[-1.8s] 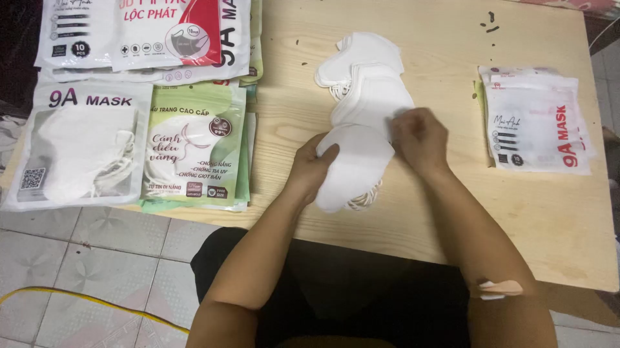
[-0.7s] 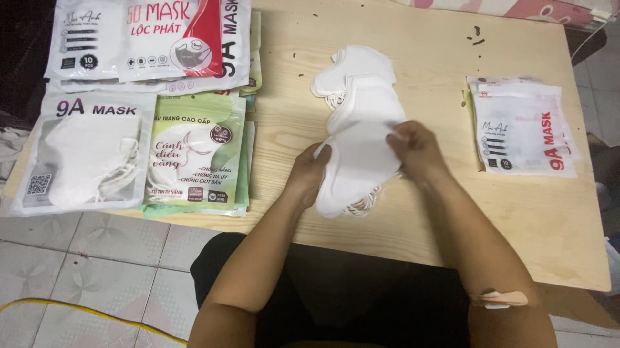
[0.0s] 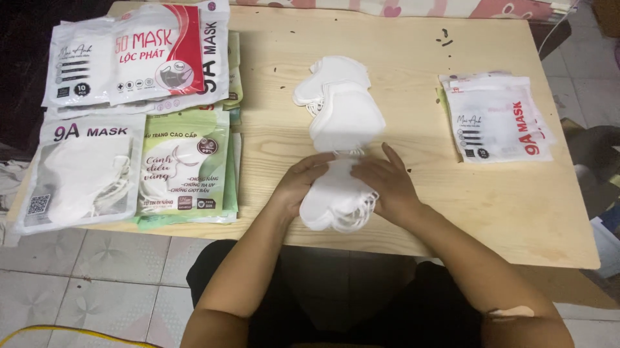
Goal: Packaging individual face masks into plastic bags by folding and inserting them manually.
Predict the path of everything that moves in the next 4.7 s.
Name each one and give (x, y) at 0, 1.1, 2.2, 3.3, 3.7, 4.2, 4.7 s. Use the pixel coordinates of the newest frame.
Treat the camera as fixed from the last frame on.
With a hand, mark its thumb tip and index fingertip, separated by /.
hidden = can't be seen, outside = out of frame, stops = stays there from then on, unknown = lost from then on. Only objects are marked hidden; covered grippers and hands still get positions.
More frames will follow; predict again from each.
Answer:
stack of white face masks: (337, 195) (351, 178) (334, 177) (325, 185) stops
left hand: (329, 165)/(331, 156) (318, 165)/(333, 167) (325, 170)/(327, 159) (297, 145)/(313, 152) (307, 146)/(332, 151) (310, 141)/(338, 146) (306, 140)/(335, 144)
right hand: (352, 195)/(351, 172) (349, 194)/(356, 162) (369, 166)/(370, 131) (333, 204)/(332, 176) (345, 179)/(336, 166) (343, 193)/(339, 177) (341, 181)/(338, 153)

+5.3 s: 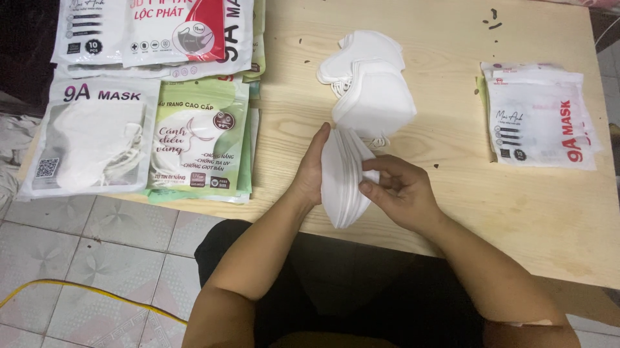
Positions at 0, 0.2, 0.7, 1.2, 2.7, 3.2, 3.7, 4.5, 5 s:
right hand: (364, 183)/(361, 167) (371, 172)/(366, 148) (367, 184)/(366, 163) (357, 187)/(357, 166) (355, 203)/(358, 155) (359, 186)/(356, 157) (371, 174)/(360, 155) (363, 182)/(359, 156) (375, 168)/(364, 151)

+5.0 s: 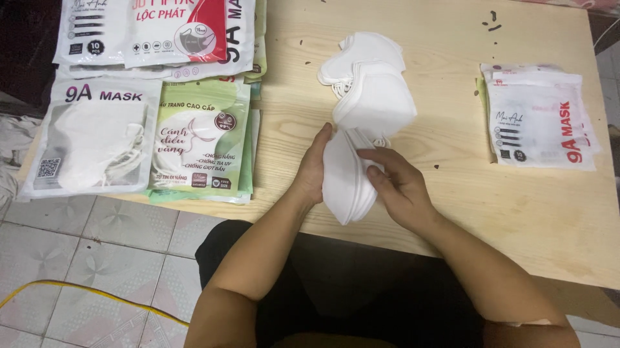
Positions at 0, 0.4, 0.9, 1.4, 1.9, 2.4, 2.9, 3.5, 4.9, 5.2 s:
stack of white face masks: (349, 175) (349, 175) (351, 171) (382, 141) (388, 162) (334, 107) (274, 80) (288, 88) (444, 174) (442, 179)
plastic bag with red 9A MASK print: (537, 124) (537, 124) (537, 124) (537, 124) (537, 124) (545, 119) (547, 113) (354, 147) (342, 155) (339, 153)
left hand: (335, 122)/(361, 134) (334, 123)/(358, 134) (331, 122)/(338, 132) (380, 175)/(381, 170) (361, 175)/(365, 155) (339, 132)/(338, 120) (291, 107)/(288, 98) (301, 114)/(301, 111) (380, 176)/(366, 151) (379, 185)/(374, 147)
right hand: (375, 168)/(364, 151) (369, 175)/(365, 152) (365, 175)/(377, 136) (406, 155)/(418, 134) (401, 179)/(406, 153) (493, 155)/(504, 151) (492, 121)/(495, 115) (342, 136)/(341, 109) (464, 182)/(467, 170) (463, 183)/(465, 172)

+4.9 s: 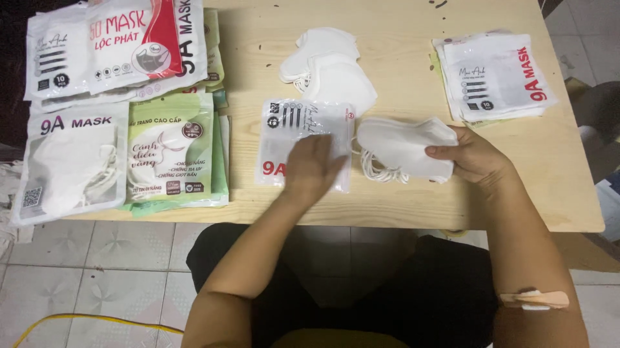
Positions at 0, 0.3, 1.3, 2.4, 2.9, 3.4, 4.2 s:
stack of white face masks: (405, 148) (403, 152) (392, 149) (365, 160) (347, 155) (331, 157) (309, 172)
plastic bag with red 9A MASK print: (305, 144) (304, 144) (298, 154) (302, 155) (301, 153) (307, 159) (312, 174)
left hand: (344, 159)/(328, 137) (347, 168)/(336, 133) (346, 177)/(335, 161) (331, 158)/(328, 145) (332, 158)/(330, 143) (335, 157)/(333, 136) (363, 175)/(359, 156)
right hand: (424, 152)/(425, 140) (422, 153)/(422, 142) (413, 147)/(412, 137) (382, 160)/(375, 144) (356, 159)/(353, 143) (352, 167)/(352, 150) (354, 166)/(347, 159)

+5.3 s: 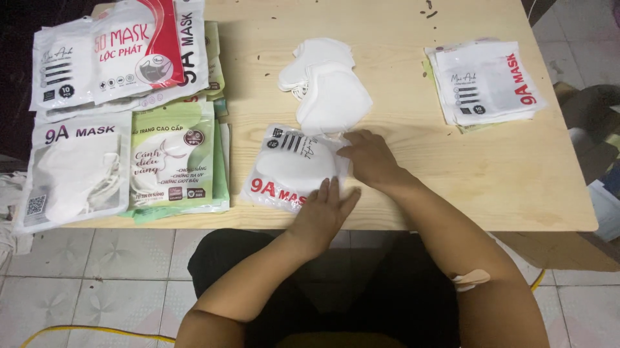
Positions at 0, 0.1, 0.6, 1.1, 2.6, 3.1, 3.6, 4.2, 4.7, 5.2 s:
plastic bag with red 9A MASK print: (295, 168) (295, 167) (290, 166) (286, 169) (327, 144) (193, 162) (148, 167) (154, 160) stops
white face mask: hidden hidden hidden hidden hidden hidden (302, 133) (302, 133) (336, 121) (319, 147)
left hand: (322, 231)/(356, 190) (320, 230)/(354, 190) (324, 218)/(344, 182) (324, 209)/(341, 175) (284, 152)/(267, 135) (281, 236)/(286, 231) (282, 269)/(282, 235) (265, 160)/(250, 142) (298, 126)/(298, 116) (298, 137)/(294, 125)
right hand: (357, 157)/(340, 157) (360, 155)/(340, 151) (341, 151)/(343, 131) (325, 157)/(338, 141) (345, 167)/(342, 146) (208, 165)/(210, 155) (172, 157)/(196, 176) (349, 123)/(358, 119) (353, 126)/(376, 87) (341, 128)/(340, 121)

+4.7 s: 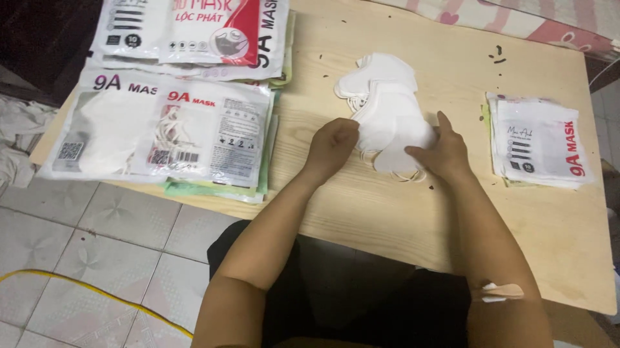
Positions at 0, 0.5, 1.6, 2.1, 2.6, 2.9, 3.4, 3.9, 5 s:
white face mask: (398, 141) (385, 164) (359, 174) (348, 162) (340, 186) (341, 189) hidden hidden hidden
white face mask: hidden (391, 110) (383, 126) (423, 147) (384, 178) (380, 178) (372, 178) (373, 179) (361, 180)
left hand: (357, 136)/(359, 125) (367, 150)/(358, 135) (348, 147)/(355, 143) (331, 145)/(341, 138) (345, 149)/(359, 151) (349, 149)/(361, 151) (352, 153)/(361, 151) stops
right hand: (409, 150)/(441, 116) (407, 150)/(407, 143) (391, 138)/(413, 115) (443, 138)/(455, 125) (404, 164)/(407, 150) (399, 163)/(401, 152) (392, 162)/(393, 154) (392, 162)/(394, 157) (393, 129)/(411, 117)

